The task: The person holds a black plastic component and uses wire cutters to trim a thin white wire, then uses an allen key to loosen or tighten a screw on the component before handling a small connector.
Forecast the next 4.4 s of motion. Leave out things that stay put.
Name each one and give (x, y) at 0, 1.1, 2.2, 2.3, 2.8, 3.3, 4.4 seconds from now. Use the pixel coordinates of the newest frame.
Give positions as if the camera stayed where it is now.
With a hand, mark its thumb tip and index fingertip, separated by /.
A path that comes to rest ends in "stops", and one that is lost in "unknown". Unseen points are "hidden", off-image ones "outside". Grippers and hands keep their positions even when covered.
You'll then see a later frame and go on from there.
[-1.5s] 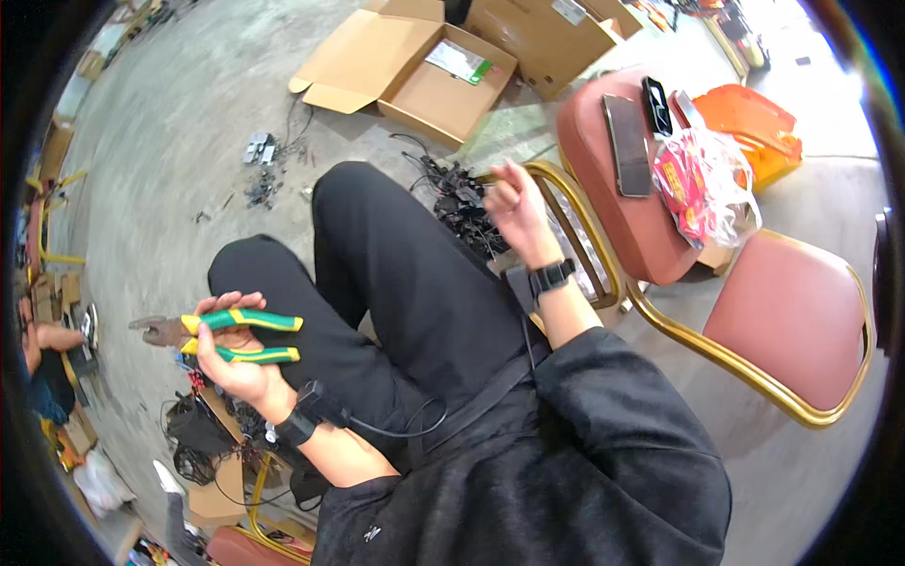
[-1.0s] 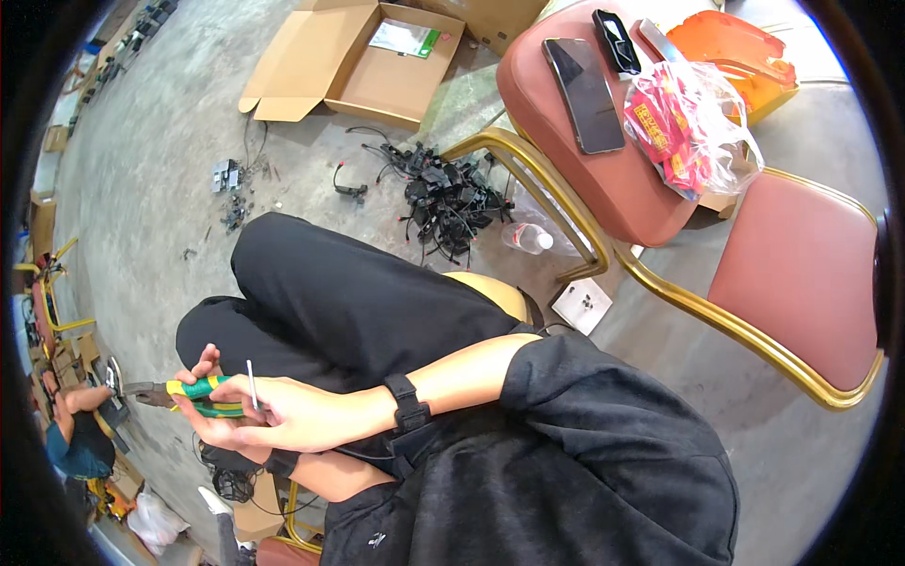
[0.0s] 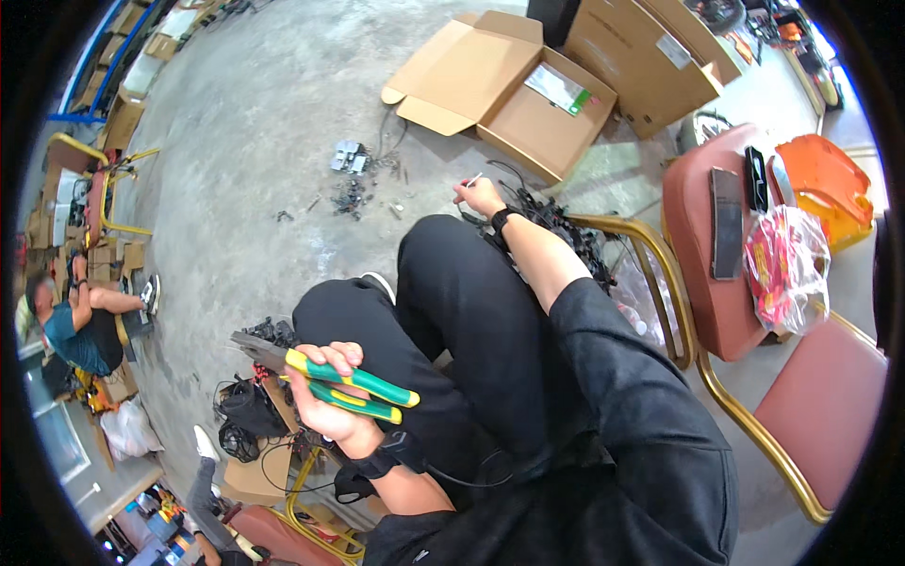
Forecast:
green and yellow pliers: (304, 371) (333, 341) (381, 333) (395, 322) (399, 311) (402, 300) (377, 318)
silver allen key: (472, 181) hidden (447, 327) (457, 319) (454, 312) (455, 300) (436, 310)
left hand: (281, 368)/(316, 359) (320, 329)/(355, 316) (312, 369)/(346, 337) (289, 349)/(309, 331) (338, 329)/(333, 331) (332, 330)/(339, 337) (352, 398)/(357, 401)
right hand: (454, 187)/(461, 191) (585, 257)/(579, 253) (428, 346)/(427, 332) (443, 338)/(442, 329) (443, 332)/(457, 327) (449, 319)/(453, 313) (420, 325)/(415, 322)

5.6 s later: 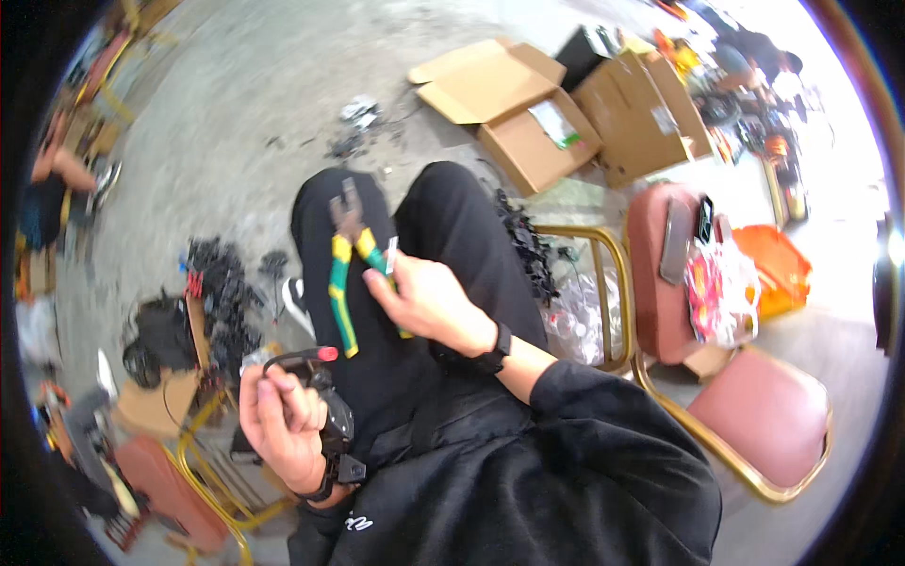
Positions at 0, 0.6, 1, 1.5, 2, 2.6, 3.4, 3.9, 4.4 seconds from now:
green and yellow pliers: (353, 243) (342, 250) (340, 253) (340, 253) (341, 247) (343, 247) (316, 283) (360, 306) (363, 322)
silver allen key: (390, 259) (397, 254) (407, 284) (401, 309) (460, 288) (491, 230) (431, 236) (448, 271) (487, 267)
black brake caliper with red-tipped cable: (334, 417) (339, 407) (360, 396) (378, 354) (417, 324) (459, 257) (383, 256) (381, 304) (401, 330)
left hand: (258, 382)/(281, 384) (238, 364)/(262, 370) (258, 322)/(273, 325) (250, 317)/(276, 281) (345, 289)/(315, 270) (384, 266)/(324, 256) (347, 271)/(303, 238) (370, 288)/(348, 255) (378, 296)/(350, 270)
right hand: (373, 278)/(382, 270) (373, 285)/(398, 285) (378, 330)/(360, 306) (381, 367)/(358, 341) (423, 328)/(405, 305) (460, 252)/(448, 246) (371, 288)/(386, 222) (384, 365)/(385, 268) (404, 384)/(407, 300)

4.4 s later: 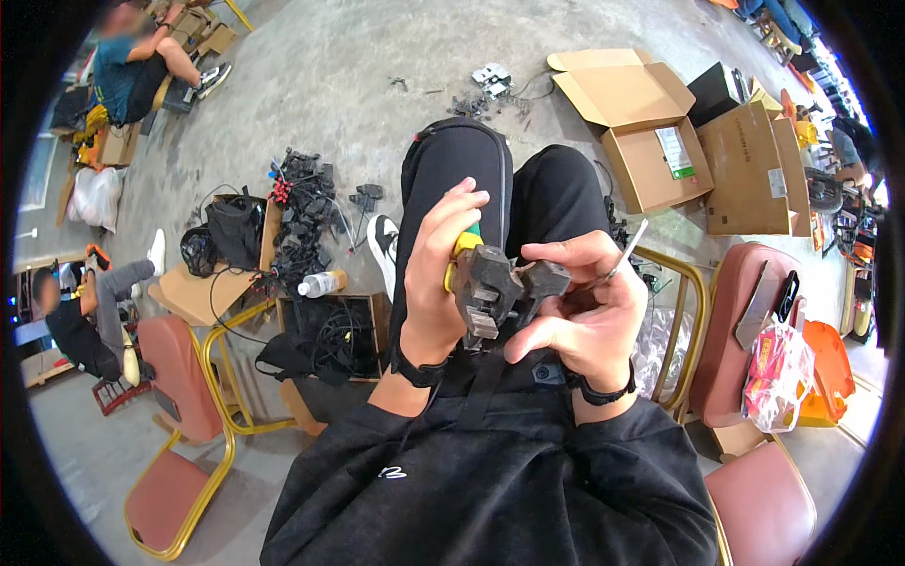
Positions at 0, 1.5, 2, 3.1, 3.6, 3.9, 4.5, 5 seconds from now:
green and yellow pliers: (468, 269) (478, 264) (462, 288) (480, 254) (462, 236) (459, 178) (401, 159) (421, 206)
silver allen key: (625, 252) (643, 285) (581, 345) (619, 252) (581, 216) (573, 190) (569, 180) (485, 220)
black brake caliper with red-tipped cable: (512, 287) (524, 282) (502, 319) (515, 273) (495, 243) (492, 155) (429, 153) (450, 202)
left hand: (492, 248)/(478, 212) (518, 262)/(498, 209) (499, 283)/(500, 229) (509, 249)/(505, 219) (498, 216)/(488, 190) (497, 174)/(474, 153) (464, 162)/(455, 160) (470, 186)/(457, 174)
right hand: (503, 340)/(534, 257) (520, 301)/(538, 264) (506, 326)/(522, 304) (506, 305)/(543, 259) (519, 242)/(520, 230) (550, 204)/(553, 229) (555, 203)/(517, 218) (515, 199)/(518, 273)

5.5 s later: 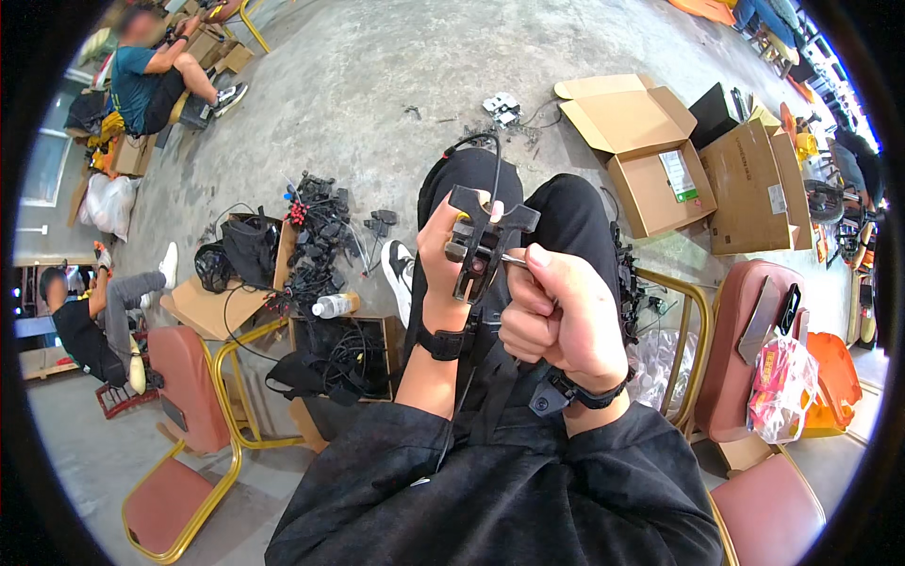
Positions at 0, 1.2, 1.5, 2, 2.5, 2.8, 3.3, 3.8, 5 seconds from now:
green and yellow pliers: (460, 238) (447, 232) (460, 231) (452, 224) (431, 222) (421, 254) (427, 250) (475, 268) (487, 264)
silver allen key: (515, 262) (543, 306) (554, 303) (523, 269) (500, 251) (486, 267) (470, 308) (520, 310) (525, 317)
black brake caliper with red-tipped cable: (486, 238) (476, 235) (489, 232) (481, 227) (463, 228) (451, 252) (432, 290) (504, 287) (521, 288)
left hand: (491, 224)/(478, 214) (498, 221)/(488, 209) (501, 212)/(486, 215) (492, 222)/(489, 204) (487, 215)/(486, 204) (478, 211)/(471, 206) (458, 211)/(445, 213) (512, 232)/(501, 225) (513, 243)/(501, 227)
right hand: (534, 237)/(557, 308) (526, 248)/(535, 297) (537, 242)/(548, 293) (496, 278)/(506, 266) (527, 243)/(506, 285) (517, 259)/(503, 312) (491, 299)/(498, 350) (530, 317)/(518, 354) (545, 311)/(545, 366)

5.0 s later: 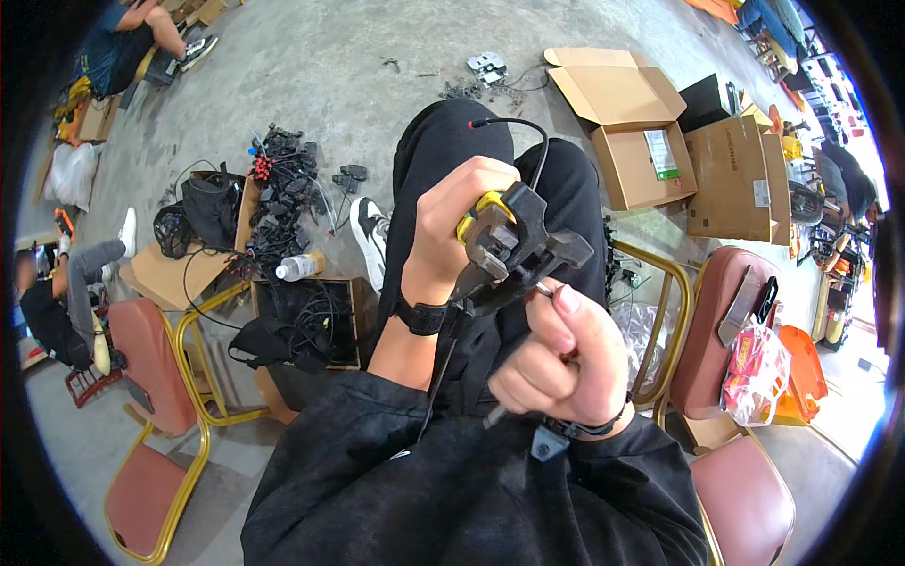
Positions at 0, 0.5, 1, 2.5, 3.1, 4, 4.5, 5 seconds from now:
green and yellow pliers: (486, 226) (486, 226) (471, 228) (486, 235) (504, 229) (462, 242) stops
silver allen key: (546, 290) (535, 300) (528, 292) (548, 325) (554, 317) (550, 307) (534, 313) (486, 428)
black brake caliper with red-tipped cable: (523, 255) (527, 257) (509, 257) (523, 273) (545, 262) (504, 261) (515, 277) (517, 281)
left hand: (516, 205)/(506, 187) (521, 209)/(514, 188) (520, 206)/(505, 194) (523, 214)/(519, 194) (537, 226)/(553, 165) (512, 197)/(502, 182) (499, 185)/(492, 183) (505, 193)/(498, 189)
right hand: (569, 285)/(567, 345) (532, 319)/(512, 335) (554, 283)/(548, 348) (482, 326)/(512, 272) (507, 308)/(497, 307) (536, 327)/(528, 325) (556, 301)/(569, 354) (545, 308)/(566, 375)

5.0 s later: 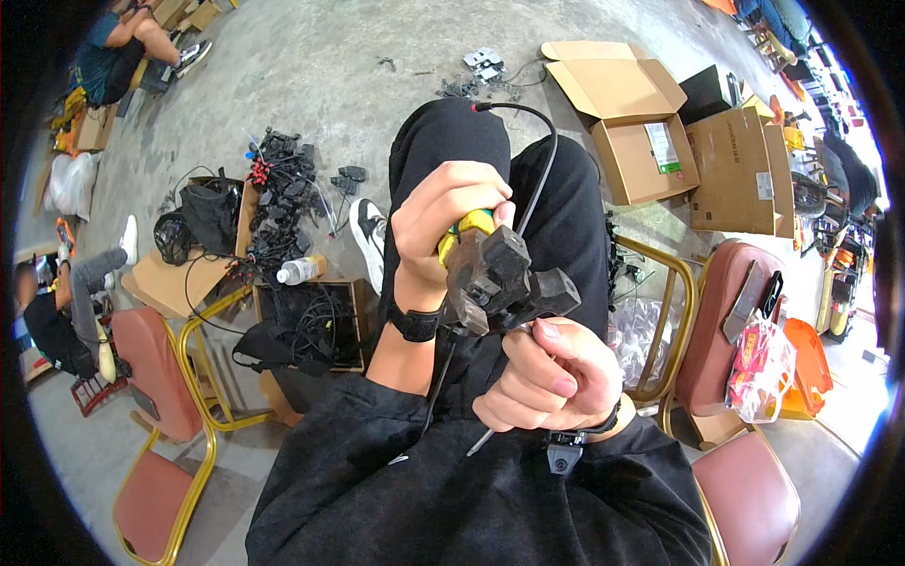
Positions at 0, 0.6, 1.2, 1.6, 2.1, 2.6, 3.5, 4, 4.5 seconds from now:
green and yellow pliers: (464, 248) (479, 234) (482, 237) (483, 237) (468, 234) (460, 243) stops
silver allen key: (484, 439) (530, 305) (525, 440) (485, 422) (533, 309) (502, 437) (498, 330) (507, 393) (516, 458)
black brake caliper with red-tipped cable: (515, 286) (525, 262) (528, 263) (527, 263) (511, 263) (502, 279) (487, 288) stops
left hand: (501, 195)/(494, 192) (509, 211)/(501, 192) (512, 206)/(504, 192) (513, 209)/(501, 192) (508, 212)/(498, 189) (490, 191)/(486, 187) (494, 206)/(491, 194) (506, 201)/(499, 191) (490, 192)/(489, 190)
right hand: (543, 316)/(565, 384) (513, 314)/(505, 284) (557, 284)/(585, 347) (561, 291)/(565, 365) (510, 335)/(506, 344) (543, 298)/(564, 368) (476, 326)/(484, 316) (533, 307)/(524, 366) (525, 301)/(557, 361)

